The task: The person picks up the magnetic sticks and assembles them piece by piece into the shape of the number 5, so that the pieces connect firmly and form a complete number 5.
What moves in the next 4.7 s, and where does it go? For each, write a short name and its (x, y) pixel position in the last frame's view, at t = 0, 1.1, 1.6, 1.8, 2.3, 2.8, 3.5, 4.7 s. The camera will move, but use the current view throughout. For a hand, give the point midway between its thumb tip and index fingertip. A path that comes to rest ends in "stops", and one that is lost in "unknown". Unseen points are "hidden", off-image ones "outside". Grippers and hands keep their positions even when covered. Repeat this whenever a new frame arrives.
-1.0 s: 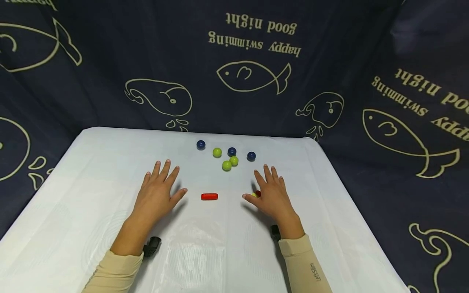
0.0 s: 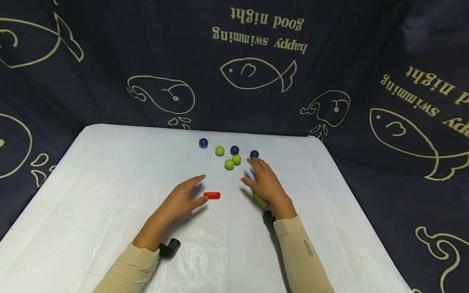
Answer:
green magnetic ball: (229, 164) (229, 164) (227, 167) (226, 171) (229, 182) (234, 193) (230, 198) (231, 198)
left hand: (205, 189) (211, 195) stops
right hand: (245, 170) (227, 163) (226, 167) (225, 171) (227, 184) (232, 195) (229, 199) (230, 200)

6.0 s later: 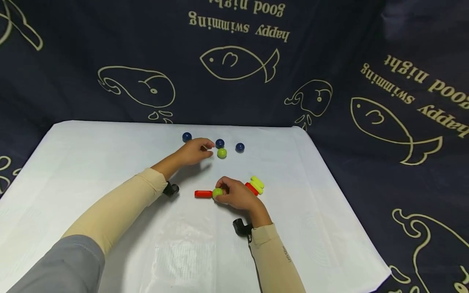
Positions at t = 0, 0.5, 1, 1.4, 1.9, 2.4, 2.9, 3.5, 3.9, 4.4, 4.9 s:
green magnetic ball: (222, 153) (222, 153) (223, 154) (215, 157) (196, 167) (186, 187) (187, 193) stops
left hand: (213, 151) (221, 152) (224, 154) (218, 156) (198, 167) (188, 186) (189, 192) stops
right hand: (216, 195) (216, 195) (218, 195) (218, 195) (217, 195) (217, 195) (217, 195) (217, 195) (217, 195) (216, 193) (230, 186)

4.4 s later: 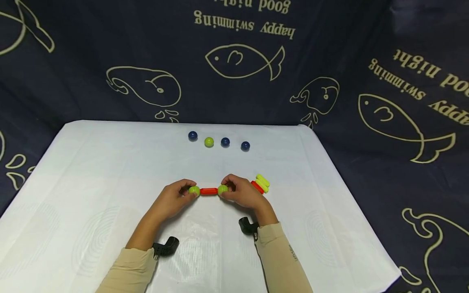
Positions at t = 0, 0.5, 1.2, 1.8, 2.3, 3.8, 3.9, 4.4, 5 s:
yellow-green magnetic stick: hidden hidden (251, 189) (249, 190) (248, 192) (228, 199) (222, 199) (203, 197) (198, 199)
right hand: (222, 192) (236, 185) (250, 190) (249, 191) (249, 193) (227, 198) (222, 198) (204, 196) (198, 198)

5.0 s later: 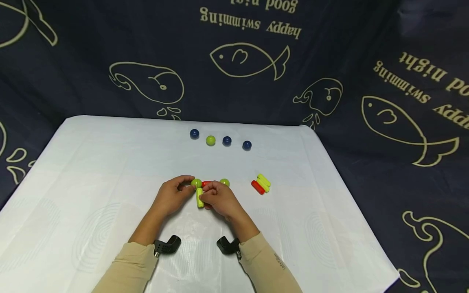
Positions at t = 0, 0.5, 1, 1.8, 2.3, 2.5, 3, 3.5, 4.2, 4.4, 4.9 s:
dark blue magnetic ball: (247, 146) (247, 146) (247, 146) (247, 146) (247, 146) (246, 145) (246, 145) (246, 146) (245, 147) (243, 152) (237, 166)
right hand: (200, 196) (198, 196) (198, 196) (234, 160) (248, 147) (249, 143) (247, 142) (246, 144) (244, 146) (242, 152) (237, 168)

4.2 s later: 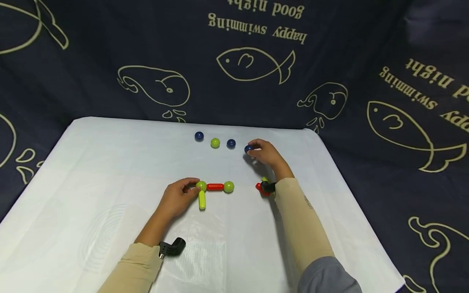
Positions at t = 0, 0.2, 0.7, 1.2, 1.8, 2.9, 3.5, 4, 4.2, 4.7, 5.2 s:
dark blue magnetic ball: (249, 150) (247, 155) (241, 169) (235, 183) (224, 195) (205, 214) stops
right hand: (248, 149) (246, 155) (241, 170) (235, 184) (224, 197) (206, 217) stops

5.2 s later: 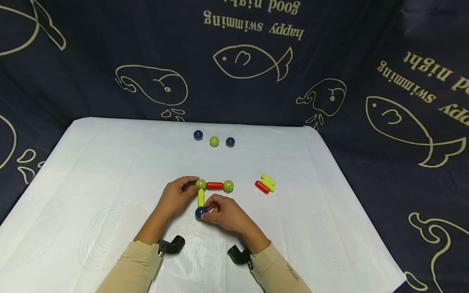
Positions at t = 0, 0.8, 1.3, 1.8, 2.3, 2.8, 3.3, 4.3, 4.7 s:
left hand: (198, 183) (195, 187) (203, 211) (203, 213) (203, 213) (204, 207) (204, 207) (203, 207) (202, 212)
right hand: (203, 214) (209, 208) (241, 189) (232, 192) (230, 191) (229, 189) (229, 190) (236, 186) (257, 184)

